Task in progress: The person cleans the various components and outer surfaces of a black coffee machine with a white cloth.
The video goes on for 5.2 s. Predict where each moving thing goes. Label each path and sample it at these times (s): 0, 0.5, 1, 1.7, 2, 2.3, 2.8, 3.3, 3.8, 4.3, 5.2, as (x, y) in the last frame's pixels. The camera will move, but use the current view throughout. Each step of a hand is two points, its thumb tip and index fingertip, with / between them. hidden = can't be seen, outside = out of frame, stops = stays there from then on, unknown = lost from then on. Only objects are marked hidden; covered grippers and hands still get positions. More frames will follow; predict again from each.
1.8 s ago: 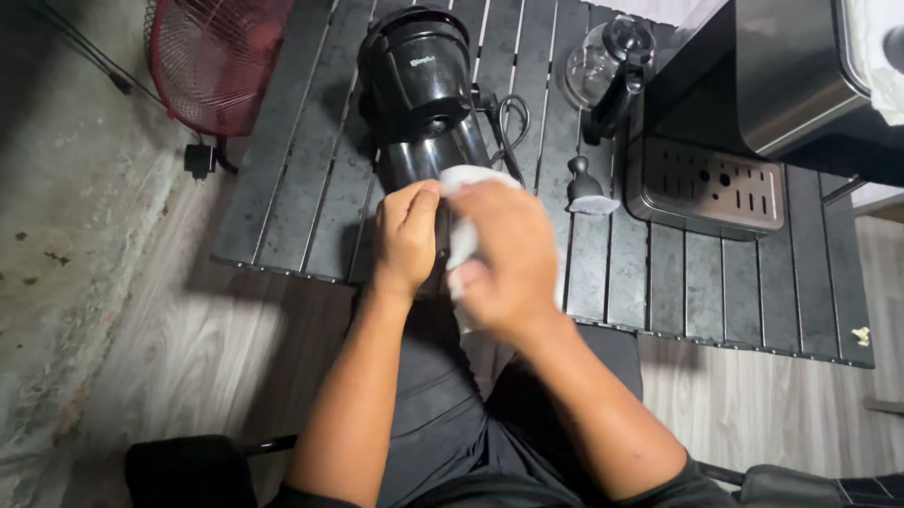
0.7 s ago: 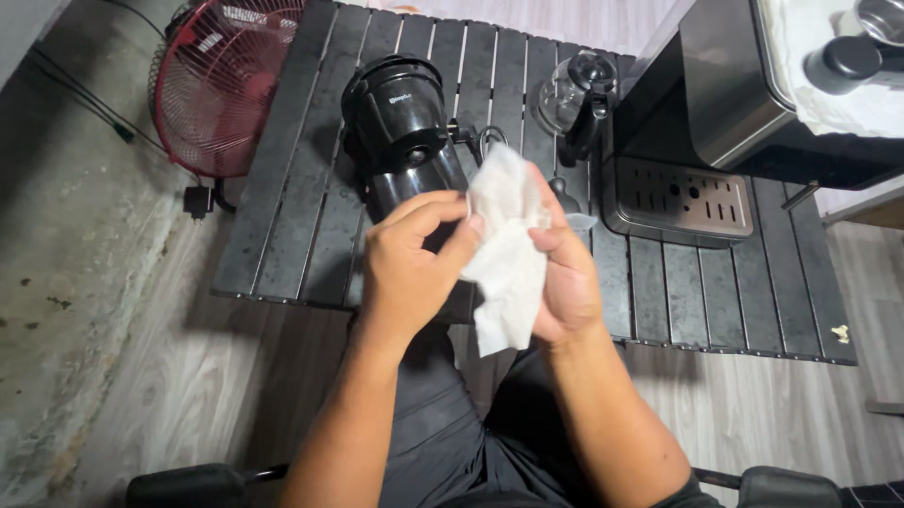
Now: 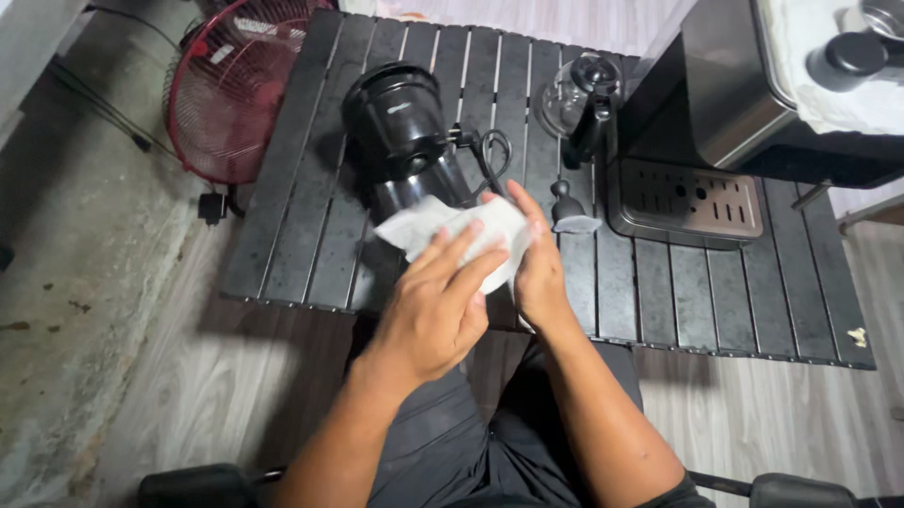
white cloth: (466, 237) (430, 217) (470, 234) (447, 202) (467, 167) (425, 200) (421, 200) (418, 201) (434, 192) (484, 169) (429, 199)
left hand: (477, 283)/(495, 247) (519, 234)/(512, 226) (444, 245)/(448, 215) (422, 224)/(443, 199) (440, 212)/(477, 182) (415, 249)/(429, 218) (403, 233)/(422, 201) (399, 262)/(427, 213) (406, 253)/(433, 215) (474, 194)/(483, 189) (399, 232)/(437, 229)
right hand: (536, 222)/(507, 188) (532, 235)/(520, 181) (455, 275)/(469, 211) (475, 262)/(484, 203) (479, 253)/(486, 201) stops

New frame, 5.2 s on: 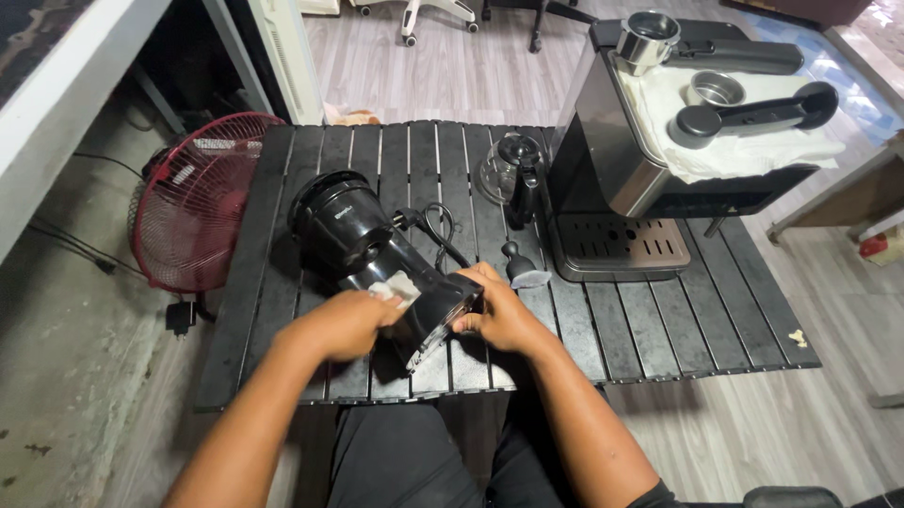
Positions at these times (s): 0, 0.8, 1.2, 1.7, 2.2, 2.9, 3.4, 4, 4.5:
white cloth: (395, 291) (409, 287) (411, 287) (431, 292) (458, 272) (439, 295) (468, 302) (464, 301) (422, 304)
left hand: (372, 327)/(408, 316) (411, 296)/(420, 307) (417, 267)/(440, 298) (447, 319)/(441, 276) (465, 320)/(486, 292) (453, 331)/(396, 261) (448, 321)/(381, 265) (447, 320)/(419, 283) (445, 326)/(390, 266)
right hand: (452, 333)/(448, 281) (453, 335)/(445, 284) (450, 329)/(446, 281) (450, 332)/(449, 278) (460, 324)/(448, 299) (471, 276)/(448, 269) (483, 282)/(458, 294) (479, 297)/(456, 279) (436, 278)/(421, 279)

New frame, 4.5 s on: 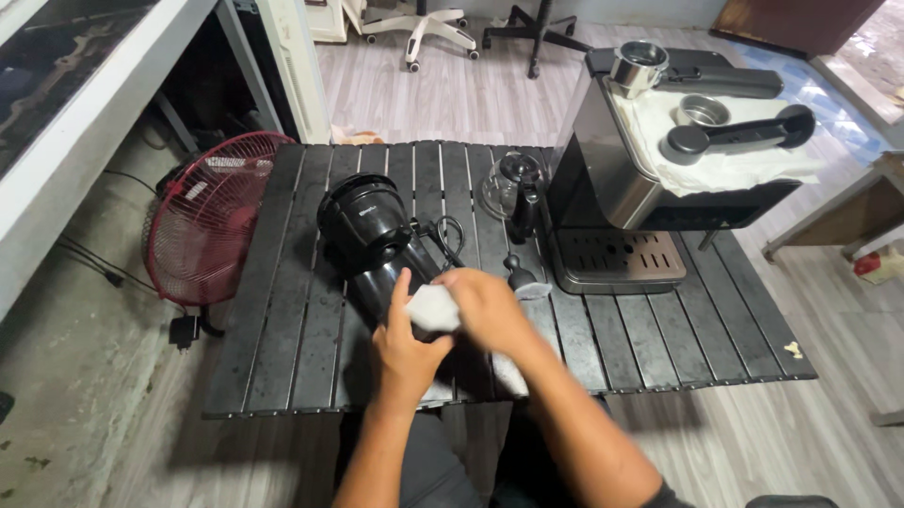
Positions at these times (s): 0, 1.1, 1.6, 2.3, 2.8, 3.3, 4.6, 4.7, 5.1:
white cloth: (435, 308) (429, 316) (425, 313) (467, 324) (414, 343) (427, 308) (420, 337) (440, 315) (437, 300)
left hand: (455, 330)/(405, 272) (458, 328)/(391, 273) (455, 323)/(396, 271) (450, 326)/(426, 289) (446, 331)/(383, 271) (418, 319)/(413, 310) (449, 372)/(415, 322) (453, 336)/(443, 291) (454, 338)/(433, 294)
right hand: (449, 282)/(434, 284) (420, 293)/(418, 293) (431, 281)/(429, 286) (491, 304)/(462, 288) (409, 308)/(408, 282) (424, 244)/(438, 208) (448, 348)/(443, 265) (447, 341)/(438, 276) (450, 337)/(464, 244)

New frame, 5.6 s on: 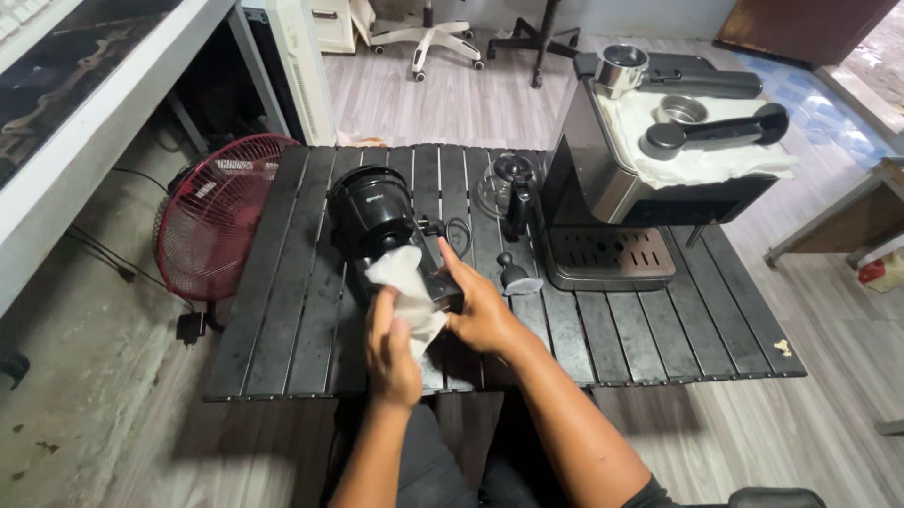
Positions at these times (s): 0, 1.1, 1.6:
left hand: (394, 320)/(391, 277) (455, 350)/(430, 318) (452, 322)/(409, 290)
right hand: (439, 318)/(444, 236) (444, 323)/(434, 252) (445, 321)/(453, 234)

